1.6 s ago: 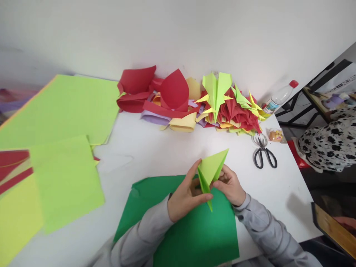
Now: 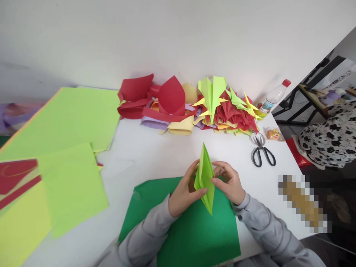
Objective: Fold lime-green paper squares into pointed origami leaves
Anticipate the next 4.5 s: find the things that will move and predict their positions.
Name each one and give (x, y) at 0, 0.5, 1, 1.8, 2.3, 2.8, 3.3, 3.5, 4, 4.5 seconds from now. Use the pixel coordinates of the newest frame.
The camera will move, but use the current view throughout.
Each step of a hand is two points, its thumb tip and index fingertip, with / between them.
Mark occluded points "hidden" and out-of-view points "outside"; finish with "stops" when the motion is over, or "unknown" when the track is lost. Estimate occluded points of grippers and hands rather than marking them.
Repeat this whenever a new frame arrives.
lime-green folded origami paper: (205, 178) (206, 186) (204, 186) (208, 188) (206, 190) (215, 199) (215, 198) (210, 194) (203, 195) (205, 193)
left hand: (208, 188)/(201, 158) (205, 197)/(203, 162) (190, 177)/(200, 160) (196, 168)/(205, 165) (192, 166)/(198, 164) (201, 173)/(210, 173) (198, 171)/(210, 174) (193, 167)/(203, 169) (196, 169)/(202, 171) (198, 172)/(203, 174)
right hand: (211, 180)/(212, 164) (218, 177)/(212, 166) (221, 178)/(211, 168) (218, 180)/(213, 167) (207, 193)/(202, 191) (213, 178)/(204, 186) (216, 178)/(202, 182) (208, 190)/(204, 180) (212, 179)/(210, 179) (213, 179)/(213, 178)

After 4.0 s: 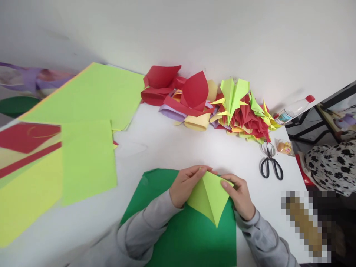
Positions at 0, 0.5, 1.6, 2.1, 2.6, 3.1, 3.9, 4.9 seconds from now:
lime-green folded origami paper: (210, 196) (213, 194) (210, 222) (215, 210) (215, 197) (216, 193) (212, 197) (211, 203)
left hand: (209, 168)/(212, 171) (211, 172)/(213, 174) (220, 195)/(202, 200) (218, 194)/(208, 202) (215, 185)/(214, 186) (213, 181)/(213, 181) (212, 180)/(211, 178) (213, 182)/(212, 186)
right hand: (222, 181)/(218, 181) (223, 181)/(221, 180) (215, 191)/(216, 193) (220, 183)/(221, 188) (226, 176)/(226, 179) (229, 175)/(228, 176) (224, 178)/(223, 178) (220, 179)/(219, 182)

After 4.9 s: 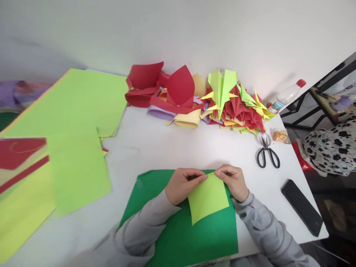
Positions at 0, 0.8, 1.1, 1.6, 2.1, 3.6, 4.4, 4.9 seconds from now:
lime-green folded origami paper: (207, 197) (208, 207) (208, 192) (204, 204) (203, 204) (203, 195) (203, 190) (203, 191)
left hand: (207, 177)/(207, 181) (210, 190)/(209, 192) (208, 183)/(207, 186) (208, 179)/(208, 184) (209, 178)/(208, 184) (209, 187)/(208, 183) (208, 180)/(206, 178) (208, 179)/(205, 178)
right hand: (215, 173)/(215, 177) (212, 176)/(214, 180) (215, 177)/(215, 180) (209, 188)/(210, 190) (209, 186)/(210, 191) (211, 183)/(211, 186) (213, 179)/(210, 181) (211, 183)/(211, 186)

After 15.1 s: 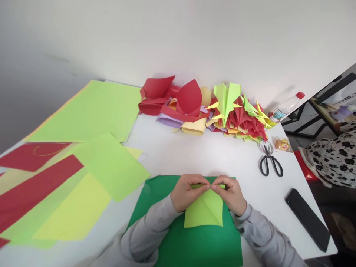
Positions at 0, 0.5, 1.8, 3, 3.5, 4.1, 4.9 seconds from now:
lime-green folded origami paper: (205, 206) (204, 206) (203, 207) (210, 187) (206, 186) (220, 181) (220, 179)
left hand: (211, 185)/(211, 190) (211, 185)/(211, 189) (210, 186)/(208, 191) (211, 184)/(207, 180) (211, 181)/(207, 175) (215, 195)/(213, 190) (213, 197)/(207, 193)
right hand: (211, 186)/(212, 188) (212, 186)/(214, 189) (209, 188)/(212, 190) (222, 175)/(221, 180) (215, 181)/(214, 184) (230, 168)/(225, 174) (230, 167)/(227, 174)

